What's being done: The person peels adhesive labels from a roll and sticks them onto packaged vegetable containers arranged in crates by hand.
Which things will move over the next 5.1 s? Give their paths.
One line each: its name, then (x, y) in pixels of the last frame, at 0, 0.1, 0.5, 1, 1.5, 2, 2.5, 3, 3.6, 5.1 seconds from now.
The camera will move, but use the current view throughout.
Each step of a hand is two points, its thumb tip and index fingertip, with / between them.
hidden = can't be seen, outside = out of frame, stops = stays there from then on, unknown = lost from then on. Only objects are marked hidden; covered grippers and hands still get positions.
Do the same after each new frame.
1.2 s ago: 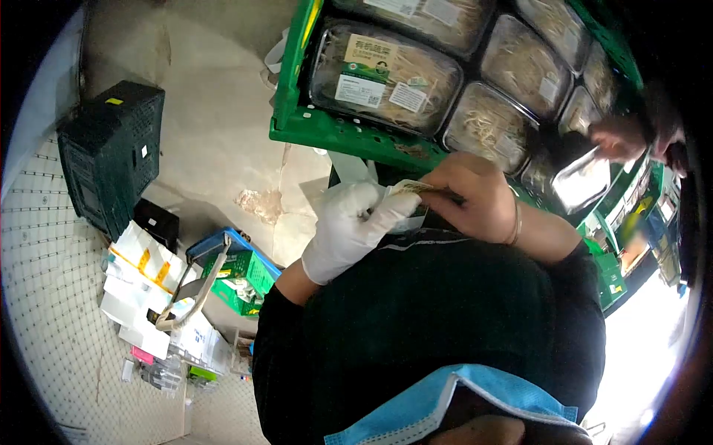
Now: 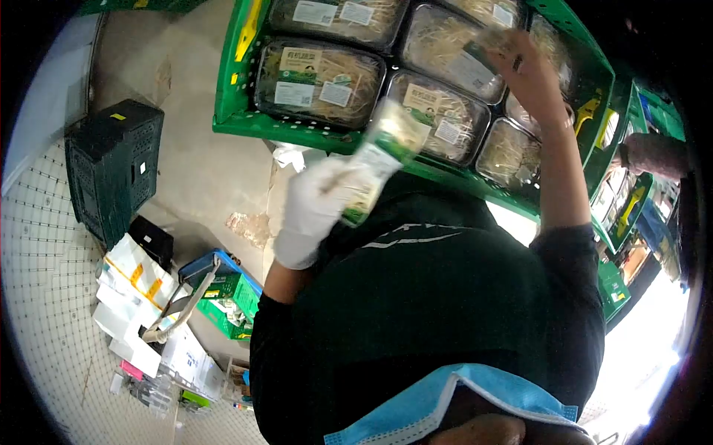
strip of adhesive labels: (377, 161) (341, 157) (409, 171) (451, 146) (426, 158) (424, 243) (473, 223) (512, 227) (505, 205) (305, 219)
green and beige vegetable label: (481, 53) (449, 57) (454, 52) (454, 52) (454, 52) (454, 52) (454, 52) (454, 52) (454, 52) hidden
green and beige vegetable label: hidden hidden hidden hidden hidden (440, 239) (529, 175) (543, 182) (543, 182) hidden
green and beige vegetable label: hidden hidden hidden hidden hidden hidden hidden (518, 217) (562, 128) hidden
left hand: (362, 177)/(361, 173) (331, 176)/(331, 169) (383, 189)/(384, 168) (448, 204)/(441, 189) (405, 211)/(409, 193) (414, 236)/(411, 219) (467, 228)/(467, 219) (519, 223)/(509, 221) (497, 215)/(500, 191) (300, 207)/(299, 214)
right hand: (489, 53)/(498, 34) (460, 50)/(466, 26) (438, 177)/(433, 149) (506, 56)/(504, 53) (458, 169)/(440, 114) (440, 247)/(444, 234) (531, 163)/(541, 154) (519, 237)/(522, 212) (548, 158)/(542, 123) (309, 212)/(309, 191)

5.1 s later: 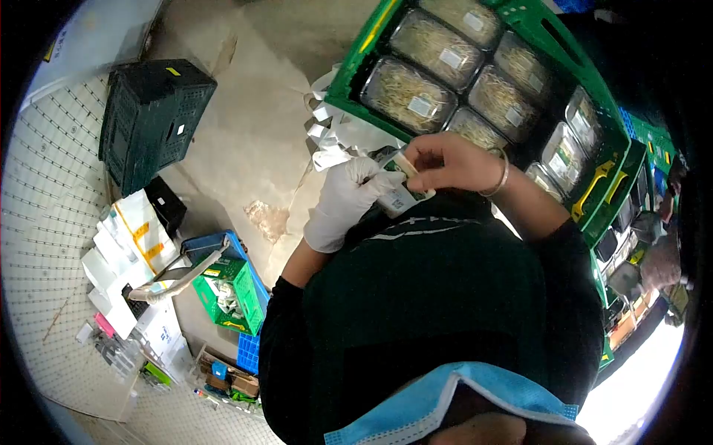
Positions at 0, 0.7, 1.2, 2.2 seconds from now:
strip of adhesive labels: (398, 189) (318, 164) (371, 139) (386, 124)
green and beige vegetable label: (408, 172) (391, 95) (394, 78) (394, 78)
green and beige vegetable label: hidden hidden (387, 127) (422, 20)
left hand: (397, 179)/(389, 186) (300, 169)/(301, 166) (375, 130)/(375, 129) (390, 109)/(390, 117)
right hand: (410, 182)/(408, 168) (396, 90)/(397, 74) (392, 150)/(391, 135) (410, 106)/(408, 94)

